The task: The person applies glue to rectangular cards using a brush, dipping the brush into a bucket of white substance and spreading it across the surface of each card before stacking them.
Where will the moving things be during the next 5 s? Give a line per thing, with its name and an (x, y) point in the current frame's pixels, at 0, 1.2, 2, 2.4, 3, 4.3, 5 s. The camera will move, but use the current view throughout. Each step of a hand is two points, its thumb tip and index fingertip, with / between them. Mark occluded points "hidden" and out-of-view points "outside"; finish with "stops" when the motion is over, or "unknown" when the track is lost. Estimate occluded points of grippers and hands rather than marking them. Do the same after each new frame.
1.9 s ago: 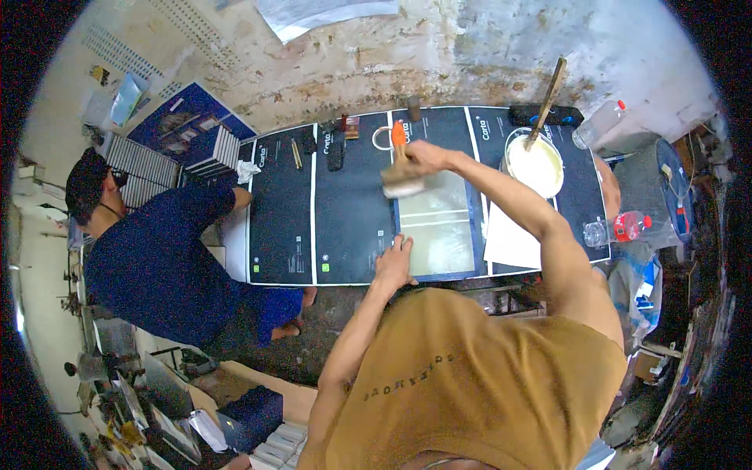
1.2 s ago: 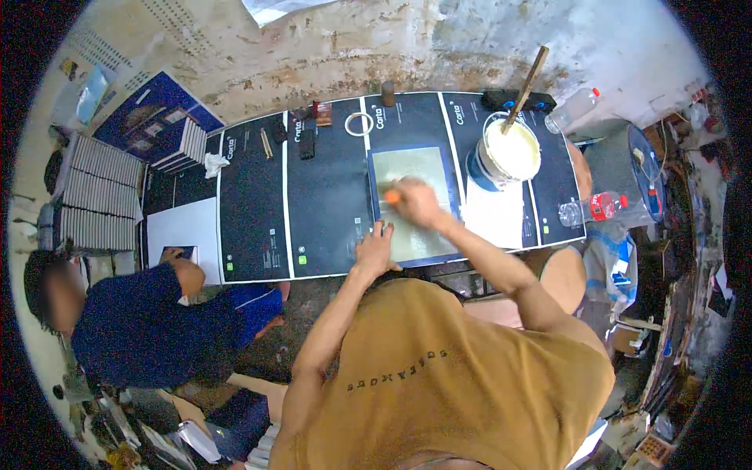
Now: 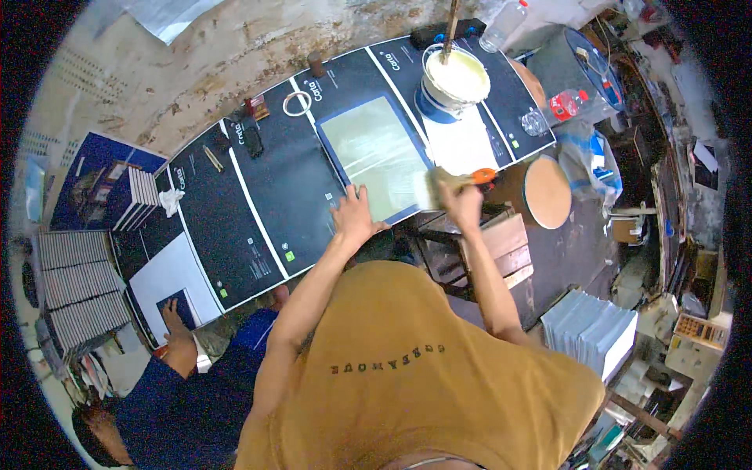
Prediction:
wide brush with orange-tipped handle: (452, 183) (328, 185) (363, 180) (385, 200) (412, 245) (424, 206) (453, 182)
left hand: (387, 227)/(361, 186) (375, 90)/(358, 108) (383, 97)/(364, 106) (383, 99)/(362, 106) (381, 100)/(359, 110) (384, 99)/(366, 106) (382, 104)/(367, 107)
right hand: (441, 181)/(451, 184) (340, 180)/(329, 174) (369, 183)/(356, 172) (386, 208)/(372, 194) (412, 242)/(395, 234) (429, 205)/(423, 202) (453, 186)/(442, 182)

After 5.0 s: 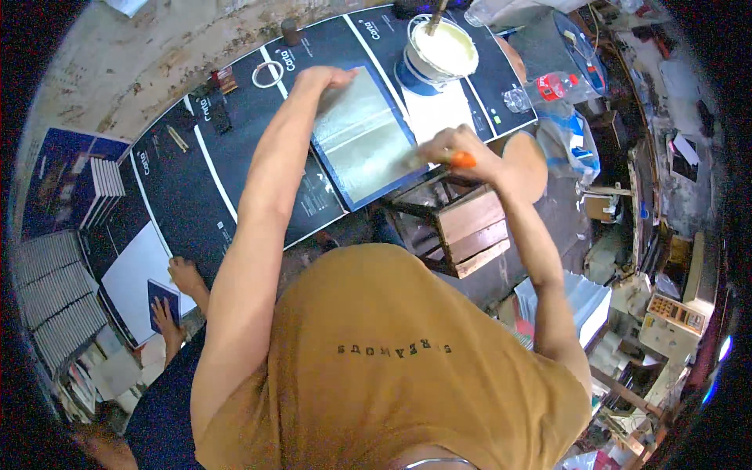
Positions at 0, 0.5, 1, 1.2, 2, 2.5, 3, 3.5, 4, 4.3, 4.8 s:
wide brush with orange-tipped handle: (437, 157) (508, 146) (368, 109) (424, 94) (398, 138) (490, 95) (367, 28) (295, 53) (303, 119) (376, 91) (342, 117)
left hand: (358, 74)/(340, 77) (332, 103)/(312, 94) (370, 196)/(341, 168) (370, 195)/(340, 168) (366, 197)/(336, 167) (383, 186)/(359, 162) (393, 185)/(371, 173) (391, 181)/(371, 177) (381, 183)/(347, 176) stops
right hand: (437, 162)/(426, 158) (499, 148)/(500, 137) (354, 114)/(364, 109) (404, 87)/(412, 94) (390, 137)/(397, 135) (474, 85)/(477, 86) (345, 38)/(349, 30) (298, 76)/(304, 67) (304, 128)/(314, 118) (376, 105)/(376, 94) (346, 135)/(345, 123)

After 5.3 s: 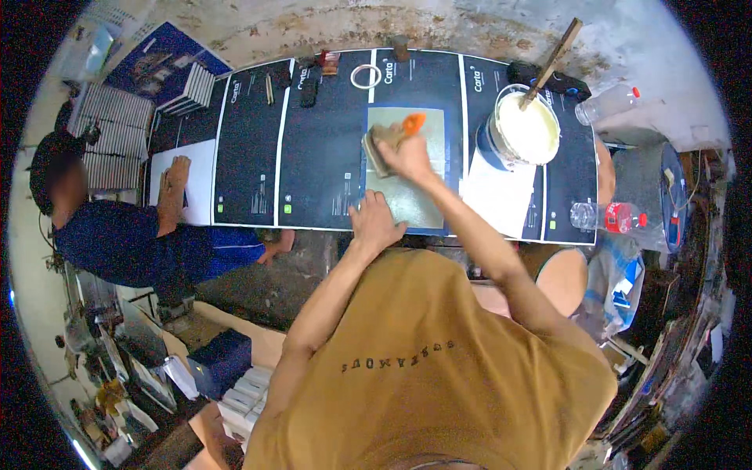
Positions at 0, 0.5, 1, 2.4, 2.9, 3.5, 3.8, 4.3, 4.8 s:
wide brush with orange-tipped handle: (391, 139) (533, 185) (346, 178) (504, 238) (445, 98) (374, 128) (410, 102) (518, 202) (461, 184)
left hand: (403, 225)/(377, 198) (397, 194)/(376, 180) (419, 113)/(397, 116) (384, 229)/(381, 200) (379, 222)/(379, 200) (378, 219)/(380, 202) (375, 219)/(378, 199) (371, 144)/(361, 140) (375, 205)/(363, 202)
right hand: (381, 143)/(392, 138) (517, 168)/(523, 171) (350, 184)/(345, 172) (494, 227)/(500, 232) (432, 97)/(442, 95) (367, 132)/(373, 124) (396, 103)/(399, 100) (506, 185)/(510, 184) (452, 174)/(458, 176)

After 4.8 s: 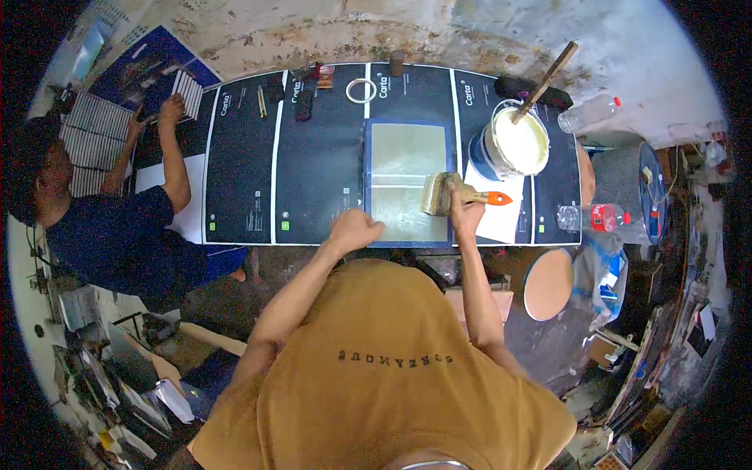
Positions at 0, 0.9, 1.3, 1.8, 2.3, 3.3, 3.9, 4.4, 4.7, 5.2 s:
wide brush with orange-tipped handle: (459, 195) (486, 219) (503, 243) (551, 207) (521, 126) (482, 98) (486, 193) (461, 219) (510, 239) (474, 138)
blue-edged grey book cover card: (408, 181) (284, 183) (170, 203) stops
left hand: (379, 219)/(364, 216) (258, 186)/(235, 167) (279, 156)/(251, 134) (390, 212)/(385, 168) (302, 227)/(280, 220) (381, 229)/(368, 187) (383, 245)/(373, 195) (381, 249)/(374, 194) stops
right hand: (451, 186)/(456, 187) (486, 207)/(491, 204) (503, 234)/(507, 228) (558, 206)/(556, 198) (516, 126)/(523, 127) (478, 111)/(483, 94) (480, 181)/(481, 182) (450, 209)/(455, 214) (504, 225)/(509, 232) (462, 135)/(470, 136)

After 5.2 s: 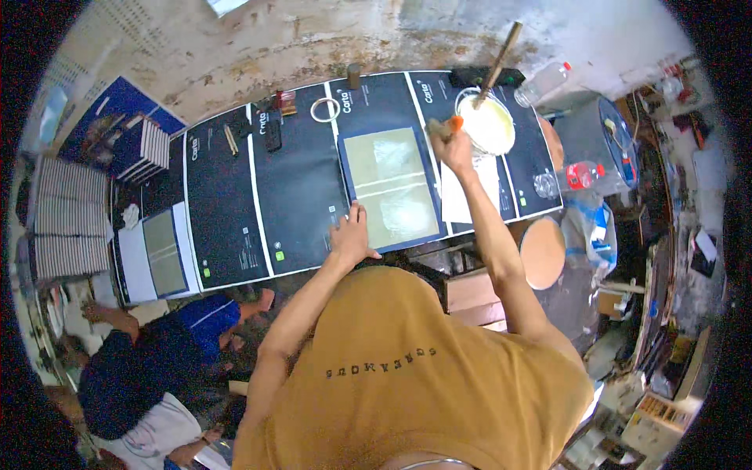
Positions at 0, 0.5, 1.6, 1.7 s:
wide brush with orange-tipped handle: (444, 133) (405, 104) (421, 109) (417, 120)
right hand: (432, 133)/(440, 132) (396, 114)/(396, 107) (409, 114)/(415, 112) (408, 123)/(414, 120)

